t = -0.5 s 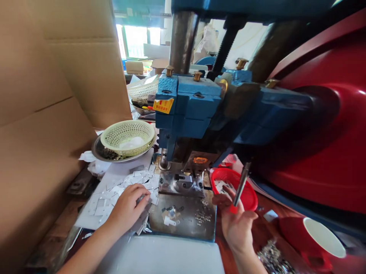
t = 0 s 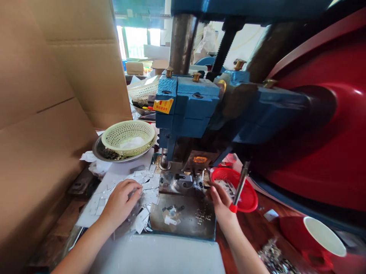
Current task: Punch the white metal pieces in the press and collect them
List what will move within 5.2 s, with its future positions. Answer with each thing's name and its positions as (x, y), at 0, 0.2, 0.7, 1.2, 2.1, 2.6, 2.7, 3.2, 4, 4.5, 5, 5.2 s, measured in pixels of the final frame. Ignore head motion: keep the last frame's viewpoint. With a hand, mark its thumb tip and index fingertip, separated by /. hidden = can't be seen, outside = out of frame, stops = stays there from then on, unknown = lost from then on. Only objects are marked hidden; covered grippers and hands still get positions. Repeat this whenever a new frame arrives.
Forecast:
white rectangular metal plate: hidden hidden hidden (151, 183) (169, 202) (178, 203) (180, 201) (185, 207) (182, 201) (182, 206) (183, 184) (184, 177)
left hand: (140, 189)/(143, 189) (144, 179)/(146, 178) (150, 177)/(154, 170) (149, 184)/(148, 185) (162, 200)/(165, 201) (172, 199)/(176, 199) (175, 197)/(179, 198) (178, 211)/(183, 201) (169, 191)/(167, 190) (173, 202)/(176, 202) (173, 188)/(182, 182) (174, 188)/(185, 179)
right hand: (214, 187)/(208, 181) (190, 177)/(192, 177) (217, 193)/(216, 189) (209, 206)/(204, 205) (187, 176)/(186, 177) (190, 189)/(185, 188) (187, 197)/(181, 197) (193, 201)/(190, 207) (192, 198)/(188, 196) (193, 214)/(185, 211) (191, 177)/(188, 178) (190, 174)/(188, 174)

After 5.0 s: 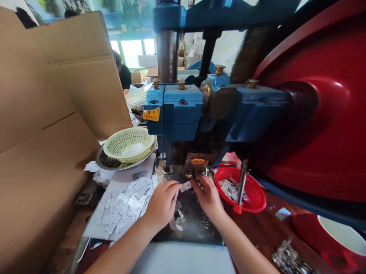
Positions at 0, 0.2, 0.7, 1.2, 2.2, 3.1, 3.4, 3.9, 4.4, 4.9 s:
left hand: (175, 192)/(184, 185) (176, 192)/(187, 182) (175, 187)/(185, 180) (164, 202)/(167, 197) (178, 218)/(180, 220) (175, 217)/(179, 219) (173, 211)/(177, 213) (171, 188)/(175, 187) (175, 177)/(179, 176) (181, 176)/(182, 176)
right hand: (192, 180)/(190, 180) (191, 176)/(189, 176) (191, 176)/(188, 174) (201, 205)/(197, 205) (201, 199)/(197, 191) (200, 197)/(199, 197) (203, 195)/(200, 195) (191, 179)/(191, 181) (187, 186)/(185, 182) (193, 185)/(189, 180)

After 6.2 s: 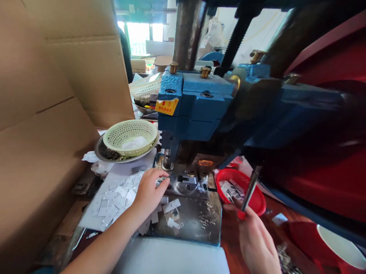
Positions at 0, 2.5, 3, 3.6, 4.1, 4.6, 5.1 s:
white rectangular metal plate: (172, 205) (172, 205) (172, 205) (172, 205) (173, 208) (174, 211) (183, 184)

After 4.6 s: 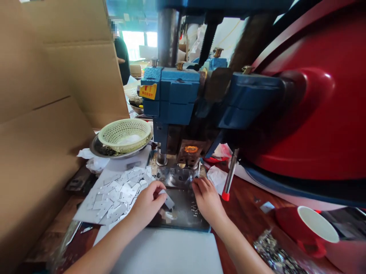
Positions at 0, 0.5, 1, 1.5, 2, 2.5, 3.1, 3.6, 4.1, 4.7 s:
red plastic basket: hidden hidden hidden hidden hidden hidden (22, 272) (189, 234) (265, 217) (241, 201)
white rectangular metal plate: (167, 199) (176, 175) (180, 168) (180, 172) stops
left hand: (165, 194)/(167, 189) (170, 172)/(171, 171) (176, 169)/(179, 163) (169, 175)/(171, 168) (167, 226)/(172, 217) (170, 232)/(175, 222) (171, 234)/(175, 225) (163, 221)/(169, 215) (174, 215)/(175, 205) (177, 210)/(181, 214)
right hand: (193, 182)/(189, 185) (185, 167)/(183, 170) (184, 168)/(184, 168) (196, 183)/(194, 183) (167, 212)/(162, 210) outside outside unknown

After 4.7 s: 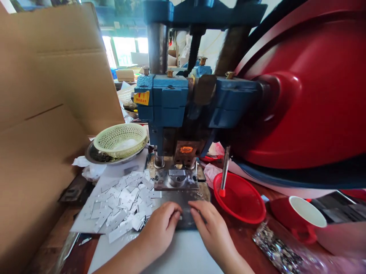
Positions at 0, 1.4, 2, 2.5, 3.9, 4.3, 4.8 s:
white rectangular metal plate: (177, 173) (177, 173) (177, 173) (177, 173) (177, 173) (177, 173) (216, 178)
left hand: (177, 211)/(181, 214) (165, 196)/(169, 192) (165, 172)/(168, 170) (173, 169)/(175, 168) (161, 171)/(163, 167) (149, 197)/(153, 195) (153, 197)/(153, 194)
right hand: (194, 207)/(188, 202) (196, 179)/(195, 183) (177, 174)/(176, 173) (183, 178)/(179, 172) (225, 187)/(215, 178) (216, 182)/(204, 176) (222, 185)/(221, 185)

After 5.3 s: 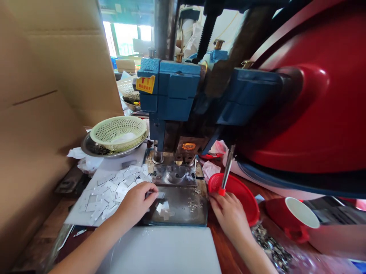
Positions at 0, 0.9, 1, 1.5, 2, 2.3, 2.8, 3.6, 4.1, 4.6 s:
red plastic basket: (234, 198) (234, 198) (234, 198) (232, 192) (223, 176) stops
white rectangular metal plate: (158, 195) (164, 186) (164, 186) (165, 190) (167, 190) (169, 192) (175, 172) (176, 169) stops
left hand: (155, 192)/(158, 193) (158, 183)/(160, 179) (159, 184)/(160, 180) (159, 188)/(160, 185) (160, 190)/(163, 184) (162, 198)/(168, 192) (171, 171)/(173, 171) (162, 183)/(166, 184) (158, 206)/(159, 206) (155, 193)/(159, 191)
right hand: (210, 196)/(208, 196) (178, 173)/(175, 168) (180, 179)/(177, 170) (229, 211)/(221, 204) (204, 192)/(200, 187) (172, 188)/(169, 188) (180, 172)/(178, 170) (191, 175)/(188, 173) (195, 191)/(191, 189) (194, 184)/(191, 185)

